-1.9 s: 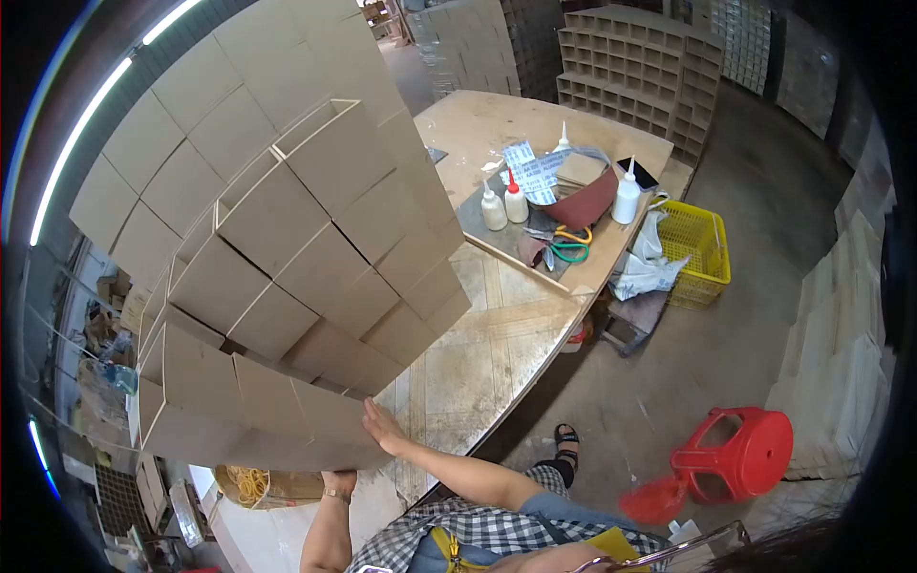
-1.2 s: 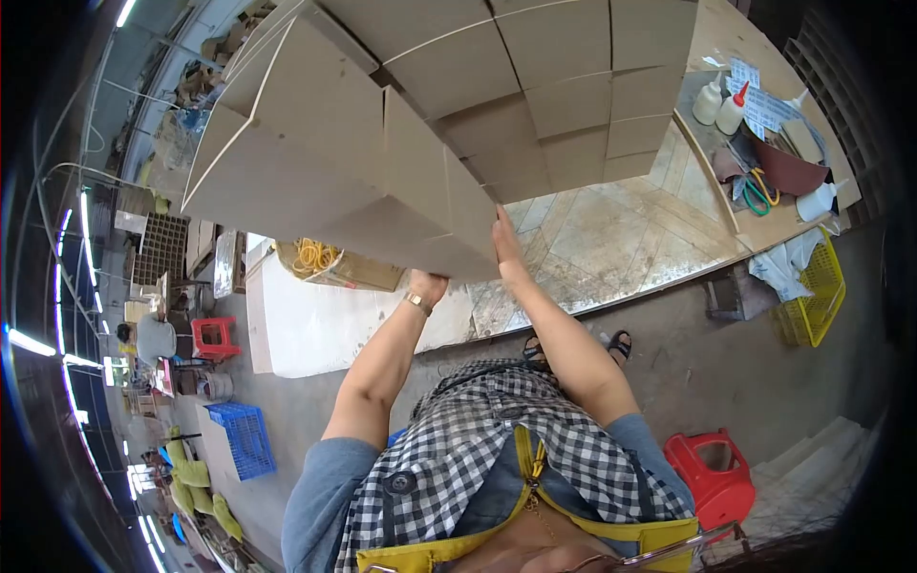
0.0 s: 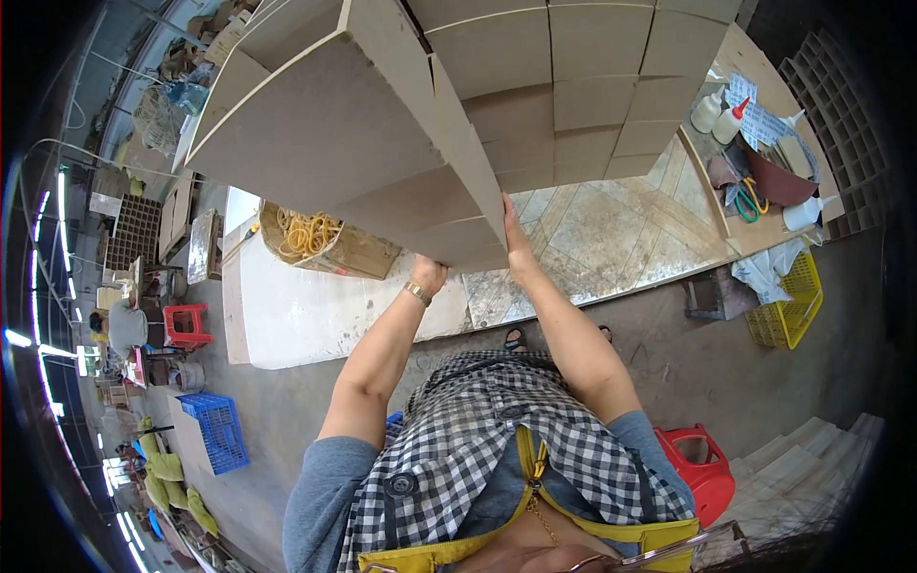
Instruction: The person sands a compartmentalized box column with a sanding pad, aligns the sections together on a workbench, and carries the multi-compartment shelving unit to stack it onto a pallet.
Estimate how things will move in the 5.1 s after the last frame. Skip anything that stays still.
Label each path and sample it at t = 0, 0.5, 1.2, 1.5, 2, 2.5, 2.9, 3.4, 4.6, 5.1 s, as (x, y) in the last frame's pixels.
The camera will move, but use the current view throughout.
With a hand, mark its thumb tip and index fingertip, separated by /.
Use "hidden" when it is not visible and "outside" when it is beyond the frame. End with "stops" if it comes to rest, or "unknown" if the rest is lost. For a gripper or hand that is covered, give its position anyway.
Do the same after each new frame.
column of stacked open MDF boxes: (394, 165) (396, 162) (425, 154) (443, 161) (495, 173) (493, 169) (500, 169) (507, 167) (532, 156) (523, 151)
left hand: (430, 228)/(443, 223) (431, 227)/(444, 223) (450, 224)/(461, 221) (449, 229)/(462, 225) (470, 234)/(479, 226) (426, 282)/(417, 174) (433, 274)/(419, 168) (439, 263)/(417, 166) unknown
right hand: (514, 210)/(502, 195) (511, 211)/(504, 196) (531, 217)/(521, 197) (529, 219)/(520, 199) (549, 232)/(540, 218) (518, 273)/(537, 161) (517, 257)/(537, 157) (513, 257)/(533, 162) (512, 286)/(530, 207) (516, 275)/(531, 210)

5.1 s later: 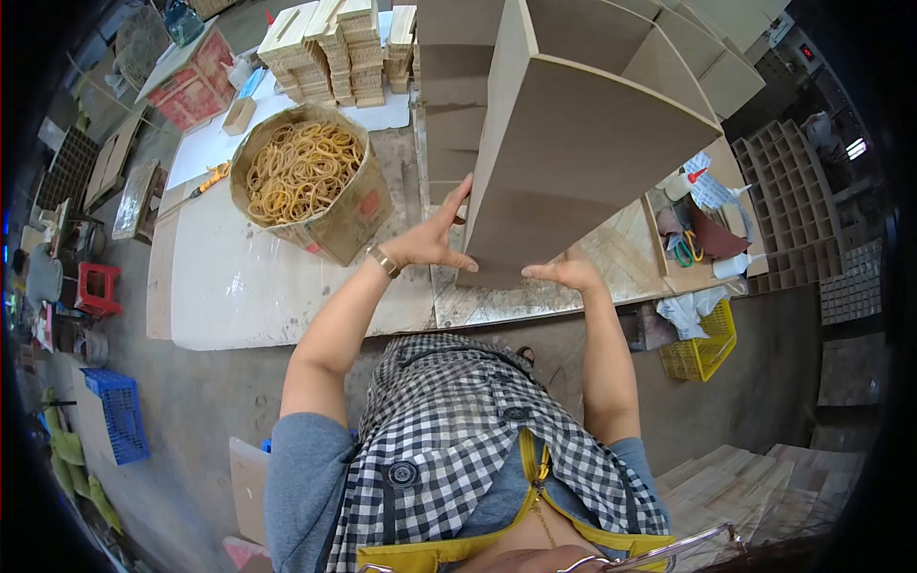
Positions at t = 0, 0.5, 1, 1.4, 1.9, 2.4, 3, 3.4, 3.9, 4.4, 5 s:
column of stacked open MDF boxes: (552, 172) (549, 172) (553, 173) (554, 173) (564, 174) (566, 173) (565, 176) (565, 178) (581, 170) (605, 167) (578, 160)
left hand: (474, 273)/(471, 180) (475, 266)/(476, 174) (472, 271)/(469, 179) (451, 241)/(440, 117) (507, 208)/(489, 53) (506, 191)/(498, 57) (510, 193)/(502, 47) (512, 196)/(498, 63) outside (701, 1)/outside (676, 50)/(682, 36)
right hand: (526, 275)/(538, 223) (527, 273)/(535, 220) (525, 275)/(540, 219) (604, 276)/(639, 157) (622, 226)/(636, 120) (623, 232)/(640, 113) (603, 221)/(646, 110) (624, 241)/(643, 116) (637, 263)/(639, 245) (673, 257)/(676, 245) (663, 239)/(670, 234)

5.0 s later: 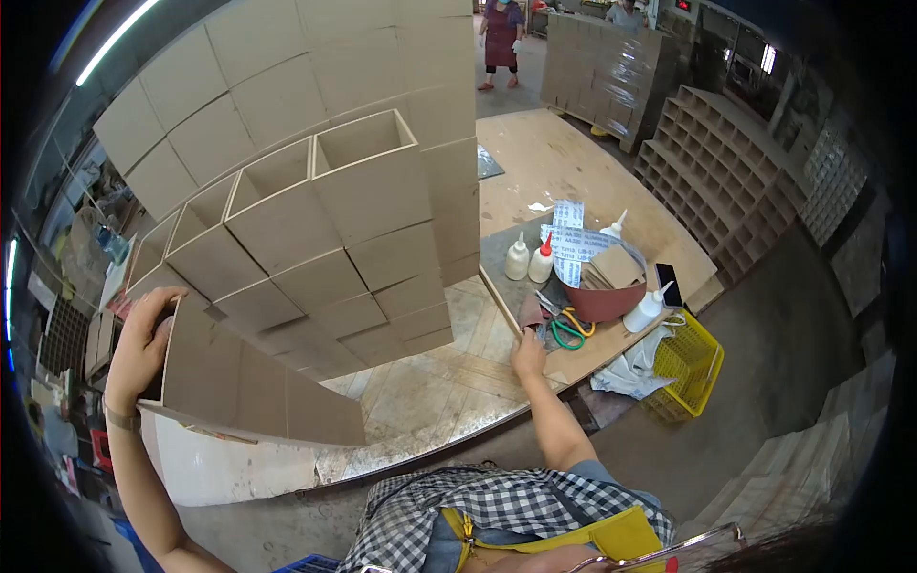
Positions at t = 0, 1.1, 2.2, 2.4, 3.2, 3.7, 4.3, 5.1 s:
reddish-brown sanding pad: (532, 314) (348, 351) (252, 330) (245, 329) (261, 337) (281, 352) (295, 362) (345, 392)
left hand: (171, 325)/(180, 295) (175, 322)/(177, 297) (162, 331)/(158, 270) (162, 334)/(157, 270) (179, 334)/(169, 270) stops
right hand: (518, 341)/(528, 330) (359, 376)/(360, 340) (254, 363)/(235, 318) (248, 362)/(227, 312) (286, 381)/(269, 337) (310, 397)/(294, 350) (325, 403)/(306, 365) (350, 409)/(335, 381)

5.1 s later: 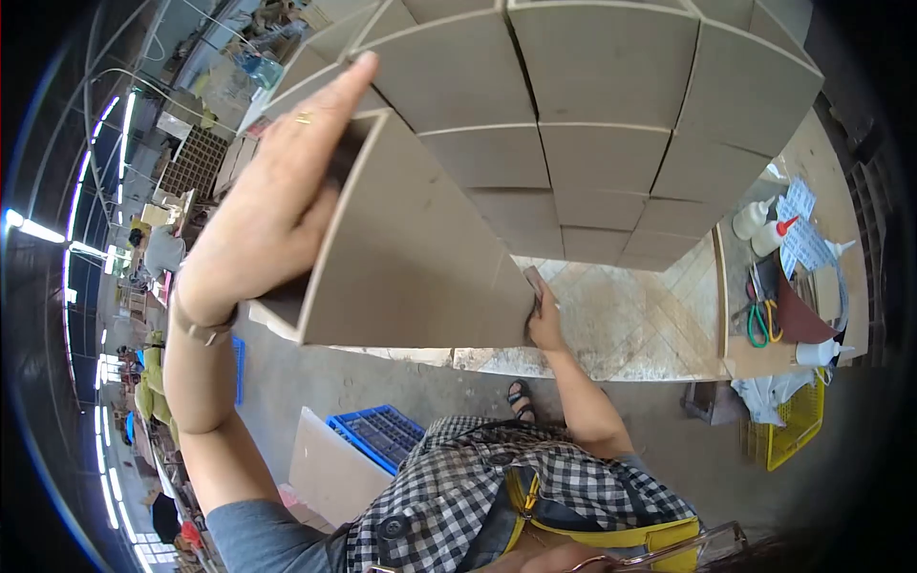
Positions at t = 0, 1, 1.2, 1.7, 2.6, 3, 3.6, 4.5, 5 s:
column of stacked open MDF boxes: (423, 258) (426, 278) (417, 294) (355, 365) (370, 374) (317, 372) (324, 365) (311, 364) (319, 378)
reddish-brown sanding pad: (533, 284) (535, 288) (556, 296) (531, 344) (527, 351) (462, 362) (525, 349) (515, 351) (537, 362)
left hand: (318, 176)/(371, 65) (385, 186)/(404, 66) (375, 182)/(388, 58) (256, 256)/(340, 133) (268, 311)/(356, 171) (283, 297)/(338, 176) (293, 271)/(338, 148) (286, 281)/(330, 136) (115, 221)/(203, 114)
right hand: (532, 307)/(530, 269) (540, 313)/(544, 280) (542, 328)/(559, 296) (506, 358)/(539, 348) (496, 354)/(533, 350) (420, 372)/(459, 372) (500, 356)/(530, 348) (487, 357)/(520, 351) (518, 375)/(550, 369)

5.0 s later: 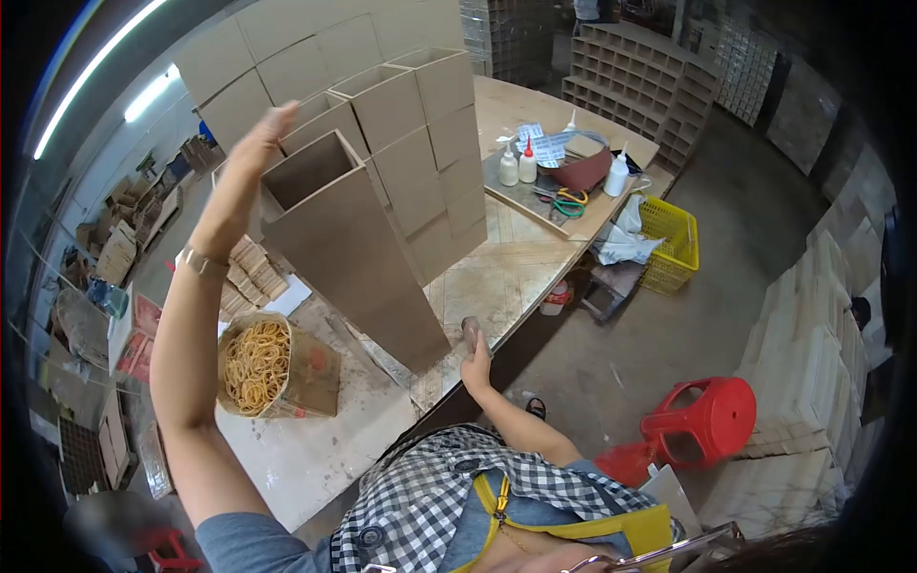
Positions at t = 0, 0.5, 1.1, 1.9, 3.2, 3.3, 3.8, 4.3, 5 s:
column of stacked open MDF boxes: (358, 272) (363, 269) (355, 267) (364, 266) (421, 222) (421, 222) (429, 230) (427, 228) (395, 236)
reddish-brown sanding pad: (470, 334) (443, 356) (438, 356) (462, 317) (475, 334) (474, 335) (472, 315) (474, 331) (471, 320)
left hand: (271, 114)/(297, 106) (348, 338)/(359, 334) (384, 344)/(389, 339) (421, 368)/(409, 351) (322, 109)/(330, 67) (381, 125)/(387, 91) (405, 170)/(408, 129) (407, 165)/(411, 134) (401, 159)/(413, 131)
right hand: (469, 355)/(481, 329) (441, 360)/(446, 344) (434, 364)/(448, 343) (462, 341)/(466, 311) (467, 360)/(477, 329) (465, 359)/(480, 329) (448, 342)/(475, 312) (457, 352)/(481, 326) (453, 345)/(477, 315)

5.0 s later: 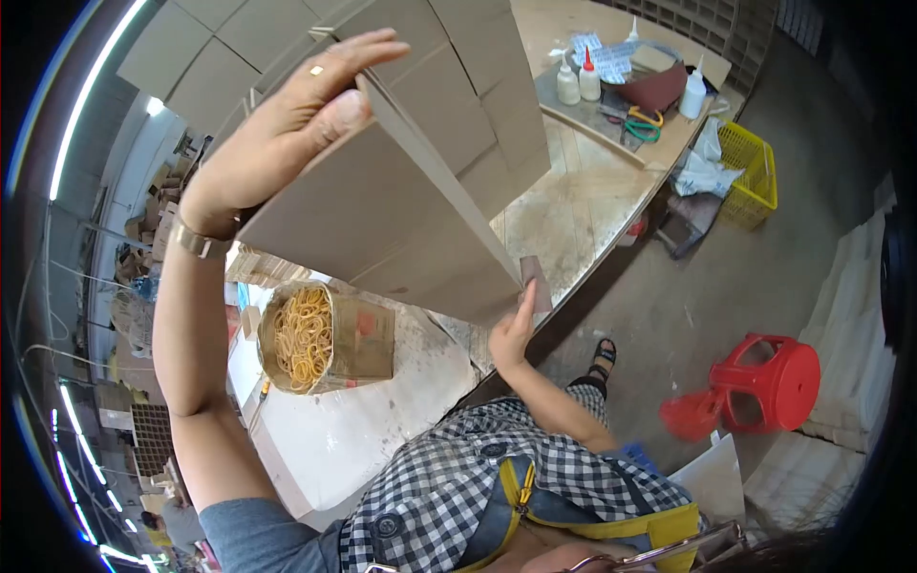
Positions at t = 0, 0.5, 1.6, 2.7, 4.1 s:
column of stacked open MDF boxes: (394, 229) (353, 231) hidden (383, 232) (391, 243)
reddish-brown sanding pad: (534, 284) (445, 150) (486, 195) (505, 239) (549, 311)
left hand: (364, 109)/(398, 53) (363, 110)/(383, 41) unknown
right hand: (514, 313)/(541, 278) (420, 241)/(451, 158) (444, 275)/(501, 192) (454, 305)/(500, 237) (549, 329)/(556, 297)

